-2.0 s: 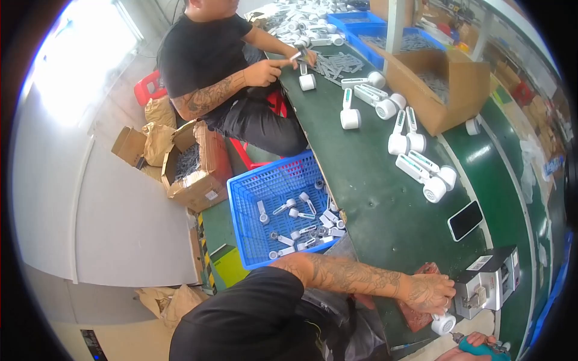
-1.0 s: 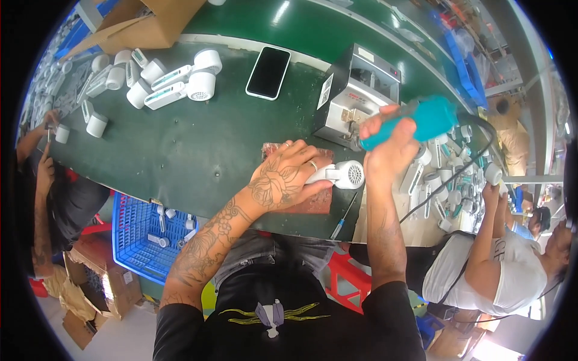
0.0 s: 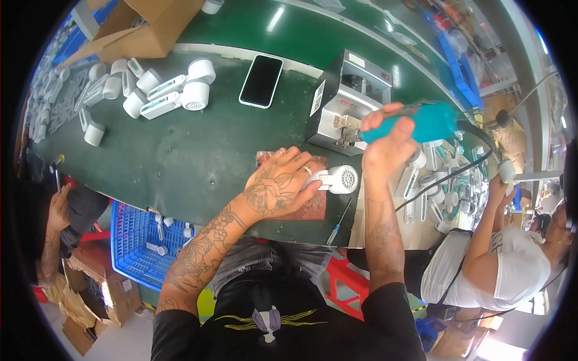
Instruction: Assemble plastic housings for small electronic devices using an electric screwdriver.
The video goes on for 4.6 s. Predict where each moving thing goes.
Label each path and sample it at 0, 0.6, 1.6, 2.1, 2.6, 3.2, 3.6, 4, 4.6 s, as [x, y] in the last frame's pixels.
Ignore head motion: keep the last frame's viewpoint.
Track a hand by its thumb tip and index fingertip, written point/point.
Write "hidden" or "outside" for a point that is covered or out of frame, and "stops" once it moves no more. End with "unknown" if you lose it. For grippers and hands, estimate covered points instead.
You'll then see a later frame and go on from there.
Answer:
teal electric screwdriver: [411, 125] [399, 169] [410, 156] [382, 154] [368, 159] [377, 156] [368, 156] [369, 156] [394, 154]
white handheld fan housing: [331, 180] [326, 180] [166, 145] [78, 147] stops
left hand: [317, 186]/[320, 167] [316, 185]/[322, 166] [154, 159]/[158, 141] [148, 139]/[133, 119] [148, 133]/[138, 121] [135, 135]/[139, 145] [145, 134]/[142, 143] unknown
right hand: [409, 119]/[386, 109] [394, 175]/[368, 151] [446, 151]/[442, 137] [399, 144]/[405, 145] [381, 143]/[377, 139] [383, 141]/[383, 134] [378, 140]/[382, 135] [379, 140]/[379, 132] [374, 144]/[383, 133]

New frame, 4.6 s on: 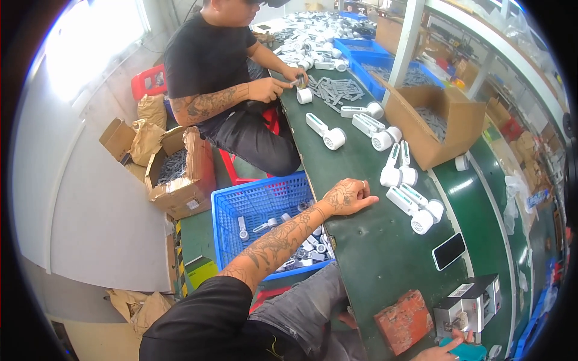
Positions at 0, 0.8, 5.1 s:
right hand: [463, 336]/[469, 335] [457, 347]/[466, 343] unknown

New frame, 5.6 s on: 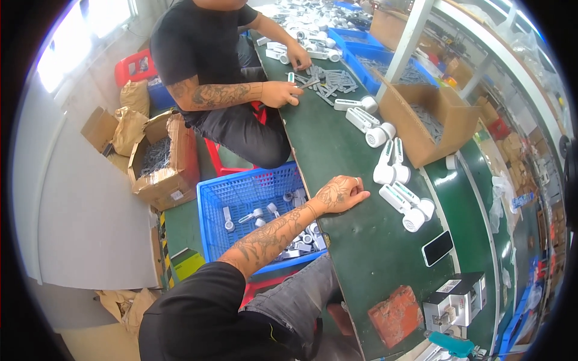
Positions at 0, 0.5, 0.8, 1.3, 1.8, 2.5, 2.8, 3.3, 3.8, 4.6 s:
teal electric screwdriver: [451, 344] [451, 344] [451, 344] [451, 345] [441, 346] outside outside outside [478, 320] [461, 330]
white handheld fan housing: hidden hidden hidden hidden [457, 340] [445, 341] [441, 346] [421, 331] [424, 328] [423, 326]
left hand: [363, 192]/[355, 191] [359, 191]/[351, 190] [360, 191]/[351, 190] [361, 195]/[354, 194] [407, 258]/[407, 254] [431, 348]/[432, 338] [422, 342]/[429, 332] [402, 330]/[407, 322] [407, 329]/[418, 319] [407, 330]/[415, 317]

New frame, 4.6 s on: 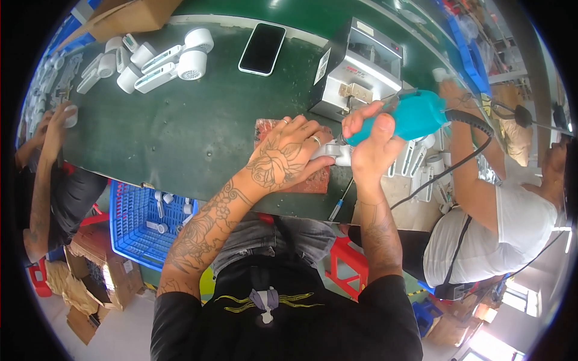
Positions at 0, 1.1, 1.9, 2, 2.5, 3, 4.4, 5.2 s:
teal electric screwdriver: [399, 118] [418, 136] [407, 154] [431, 201] [419, 234] [417, 244] [386, 135] [386, 135]
white handheld fan housing: [332, 153] [334, 149] [337, 157] [325, 165] [82, 112] stops
white handheld fan housing: [410, 142] [410, 142] [410, 142] [410, 142] [410, 142] [390, 132] [325, 190] [311, 187]
left hand: [330, 162]/[325, 139] [322, 151]/[329, 133] [323, 170]/[332, 150] [295, 177]/[310, 160] [157, 116]/[154, 98] [397, 149]/[384, 134] [311, 185]/[337, 178] [305, 186]/[329, 184]
right hand: [387, 114]/[364, 108] [420, 128]/[390, 109] [416, 148]/[387, 130] [452, 208]/[420, 163] [412, 245]/[387, 206] [397, 250]/[386, 214] [327, 216]/[355, 190] [318, 215]/[326, 202]

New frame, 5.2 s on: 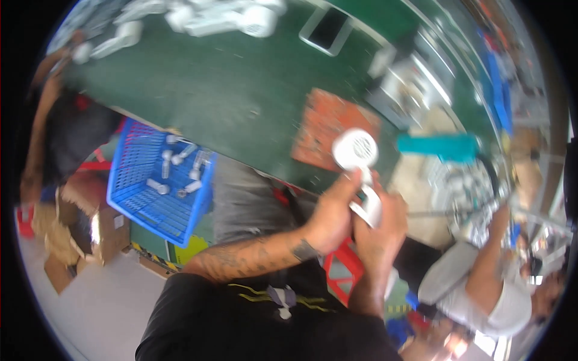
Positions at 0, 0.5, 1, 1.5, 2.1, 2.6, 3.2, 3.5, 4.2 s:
teal electric screwdriver: [439, 146] [439, 146] [439, 146] [439, 146] [439, 146] [439, 146] [444, 140] [454, 181] [480, 110]
white handheld fan housing: [361, 173] [362, 175] [362, 171] [368, 174] [378, 172] [385, 173] [388, 149] [389, 146] [395, 146]
left hand: [353, 171]/[374, 176] [369, 177]/[379, 173] [354, 160]/[374, 165] [363, 169]/[381, 168] [354, 164]/[367, 150] [344, 170]/[365, 150] [359, 148]/[370, 120] [358, 152]/[362, 134] [379, 155]/[385, 131]
right hand: [358, 203]/[371, 192] [375, 193]/[380, 186] [377, 202]/[407, 182] [356, 200]/[381, 178] [346, 212]/[350, 213] [346, 222]/[354, 213] [432, 134]/[442, 126] [451, 178]/[448, 159] [479, 99]/[453, 85]

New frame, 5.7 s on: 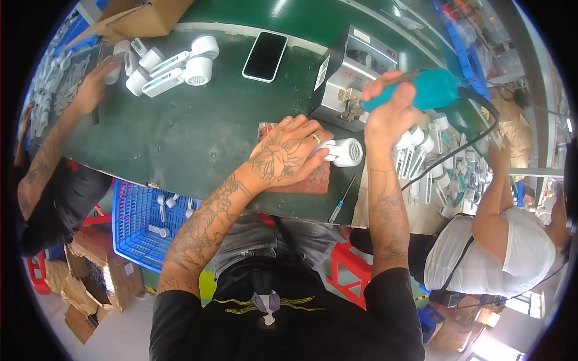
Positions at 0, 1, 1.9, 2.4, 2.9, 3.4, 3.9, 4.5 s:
teal electric screwdriver: [413, 93] [399, 136] [413, 223] [410, 250] [430, 210] [409, 88] [422, 105] [410, 116]
white handheld fan housing: [332, 152] [332, 150] [104, 113] stops
white handheld fan housing: [402, 152] [402, 152] [402, 152] [399, 137] [350, 164] [333, 161] [333, 153] [333, 153]
left hand: [323, 153]/[328, 136] [324, 152]/[331, 134] [259, 116]/[256, 100] [387, 144]/[378, 138] [319, 167]/[320, 155] [326, 163]/[328, 139] [327, 160]/[328, 136] [327, 160]/[329, 134]
right hand: [409, 82]/[386, 75] [398, 136]/[367, 127] [420, 238]/[391, 200] [408, 266]/[386, 228] [445, 222]/[404, 185] [402, 78]/[382, 76] [421, 92]/[396, 82] [407, 103]/[379, 98]

